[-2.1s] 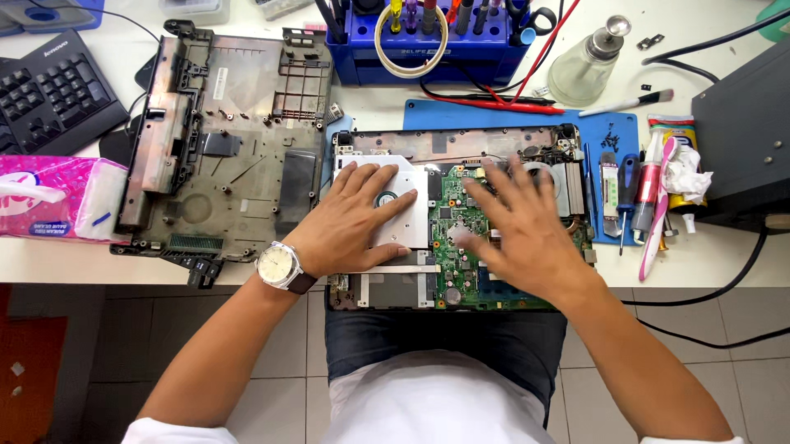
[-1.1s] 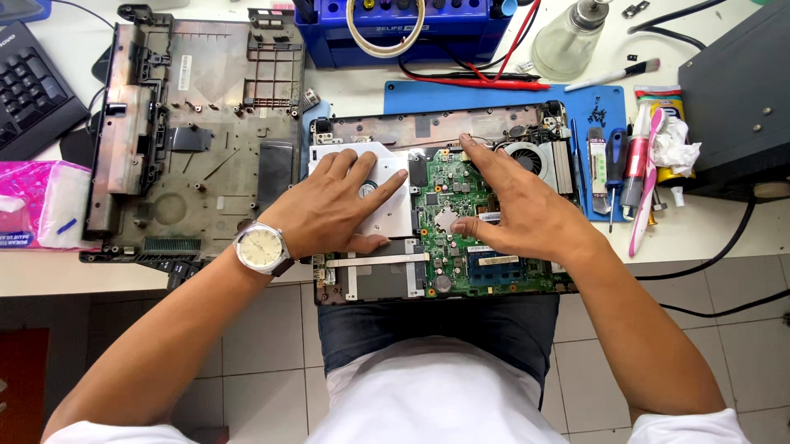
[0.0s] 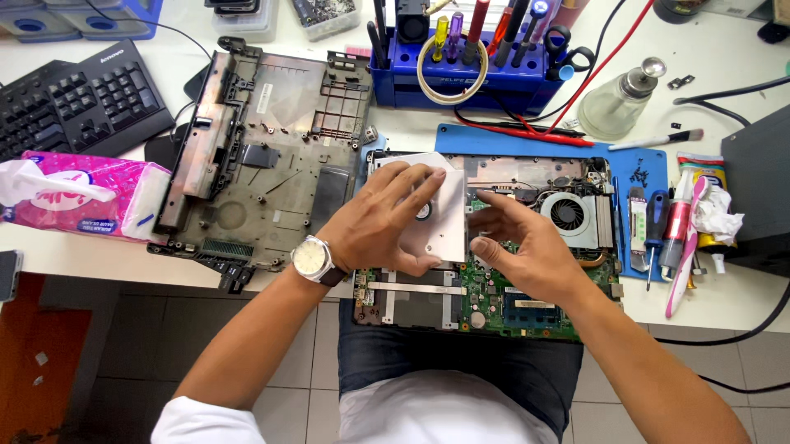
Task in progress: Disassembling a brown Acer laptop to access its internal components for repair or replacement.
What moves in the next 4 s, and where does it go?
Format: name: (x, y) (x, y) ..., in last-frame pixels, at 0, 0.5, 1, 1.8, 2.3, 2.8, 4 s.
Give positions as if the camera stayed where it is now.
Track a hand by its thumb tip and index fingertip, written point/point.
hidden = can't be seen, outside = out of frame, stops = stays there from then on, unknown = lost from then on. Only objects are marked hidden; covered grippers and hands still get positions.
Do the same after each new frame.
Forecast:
silver hard drive caddy: (420, 207) (489, 164) (495, 175) (490, 194) (473, 187) (470, 181) (423, 150)
left hand: (441, 263)/(450, 174) (443, 205)/(439, 182) (449, 207)/(439, 209) (462, 216)/(443, 171) (439, 215)/(393, 160) (436, 212)/(385, 158) (373, 241)/(365, 243)
right hand: (470, 241)/(475, 192) (515, 204)/(516, 175) (546, 197)/(547, 179) (525, 235)/(507, 231) (540, 225)/(525, 201) (533, 225)/(533, 190) (476, 169)/(479, 144)

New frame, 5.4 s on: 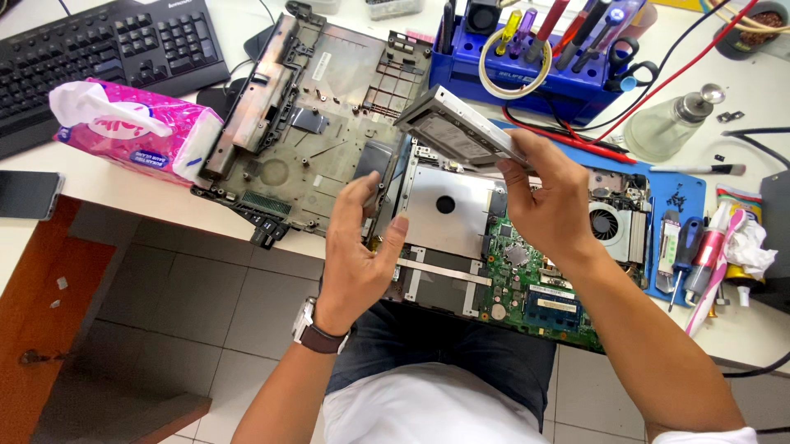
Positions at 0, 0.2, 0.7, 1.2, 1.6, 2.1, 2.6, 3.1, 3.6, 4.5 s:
silver hard drive caddy: (459, 131) (434, 123) (390, 120) (359, 108) (369, 98) (375, 100) (372, 106) (363, 110) stops
left hand: (404, 218)/(379, 173) (431, 244)/(411, 199) (463, 257)/(449, 215) (463, 261)/(451, 223) (445, 255)/(435, 215) (415, 231)/(399, 200) (359, 176)/(352, 148) (379, 170)/(362, 133) (451, 167)/(428, 176) (559, 301)/(555, 258)
right hand: (504, 157)/(501, 138) (485, 148)/(485, 124) (435, 126)/(428, 118) (405, 118)/(400, 113) (400, 121)/(401, 112) (402, 126)/(406, 116) (401, 128)/(409, 112) (391, 143)/(399, 131) (466, 168)/(468, 186) (602, 288)/(613, 261)

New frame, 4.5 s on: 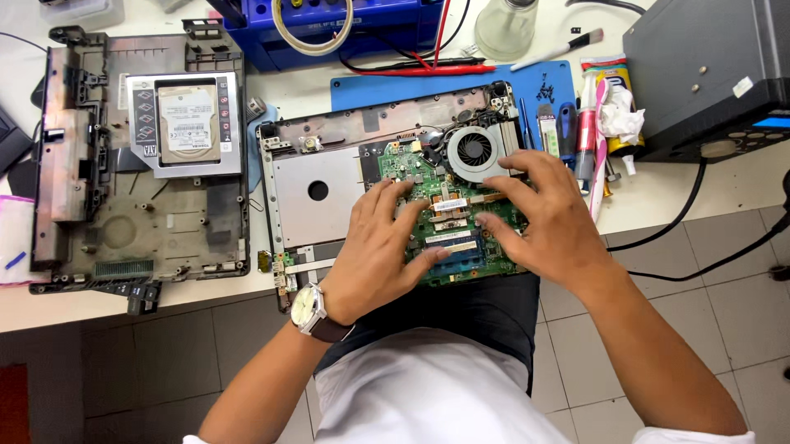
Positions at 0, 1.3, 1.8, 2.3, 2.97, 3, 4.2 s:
blue RAM stick with white label: (454, 250) (454, 250) (454, 250) (452, 247) (442, 245) (442, 244) (338, 136)
left hand: (444, 245)/(428, 203) (406, 248)/(392, 192) (437, 250)/(428, 185) (428, 247)/(428, 185) (410, 240)/(419, 197) (409, 239)/(419, 197) (382, 236)/(366, 236)
right hand: (481, 214)/(480, 184) (484, 231)/(480, 160) (478, 247)/(476, 175) (483, 243)/(470, 182) (455, 255)/(454, 250) (454, 256)/(455, 253) (355, 133)/(365, 142)

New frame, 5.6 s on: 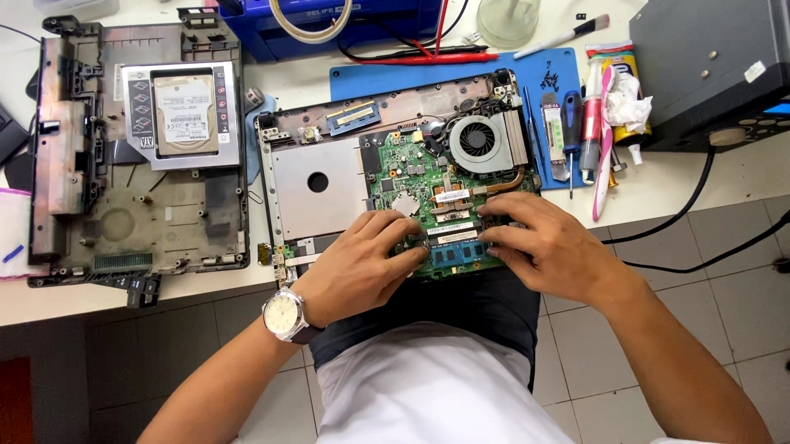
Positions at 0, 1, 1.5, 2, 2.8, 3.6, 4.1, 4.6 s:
blue RAM stick with black chips: (457, 254) (458, 250) (453, 250) (441, 197) hidden (376, 116) stops
small round speaker: (467, 106) (467, 106) (467, 106) (467, 106) (467, 106) (467, 106) (466, 101) (450, 95)
left hand: (414, 261)/(422, 252) (435, 268)/(433, 251) (440, 262)/(431, 257) (424, 261)/(412, 213) (365, 210)/(350, 189) (399, 196)/(385, 164) (415, 177)/(404, 146) (413, 181)/(401, 145)
right hand: (489, 246)/(482, 241) (481, 259)/(483, 242) (468, 255)/(466, 253) (460, 200)/(457, 198) (320, 126)/(313, 118) (469, 98)/(457, 85) (478, 102)/(468, 91) (462, 91)/(451, 85)

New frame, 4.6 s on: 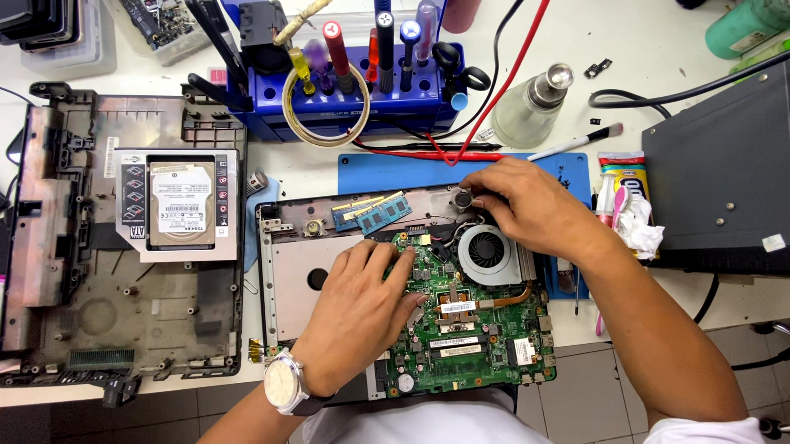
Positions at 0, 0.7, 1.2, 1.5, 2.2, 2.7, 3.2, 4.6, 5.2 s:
left hand: (421, 296)/(411, 256) (423, 299)/(411, 256) (425, 303)/(416, 258) (427, 303)/(417, 257) (427, 306)/(417, 263) (431, 311)/(420, 256) (430, 306)/(421, 257) (444, 252)/(433, 258) (440, 242)/(430, 251)
right hand: (476, 199)/(465, 191) (476, 221)/(466, 200) (508, 209)/(501, 200) (519, 207)/(516, 182) (532, 215)/(524, 193) (489, 291)/(499, 221) (516, 253)/(514, 209) (474, 274)/(485, 239) (480, 273)/(489, 238)

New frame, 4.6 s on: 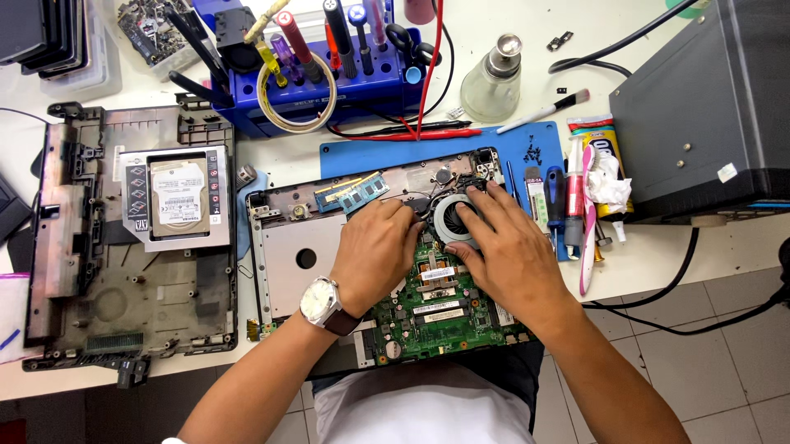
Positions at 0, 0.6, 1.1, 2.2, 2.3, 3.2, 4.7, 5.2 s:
left hand: (419, 226)/(410, 233) (411, 214)/(405, 225) (400, 219)/(403, 212) (431, 246)/(427, 247) (427, 247)/(424, 249) (424, 246)/(425, 247) (461, 261)/(442, 200) (455, 261)/(442, 205)
right hand: (448, 244)/(457, 210) (454, 242)/(460, 208) (487, 257)/(485, 198) (508, 250)/(489, 191) (514, 242)/(491, 187) (514, 233)/(496, 190) (485, 231)/(499, 188) (493, 227)/(508, 180)

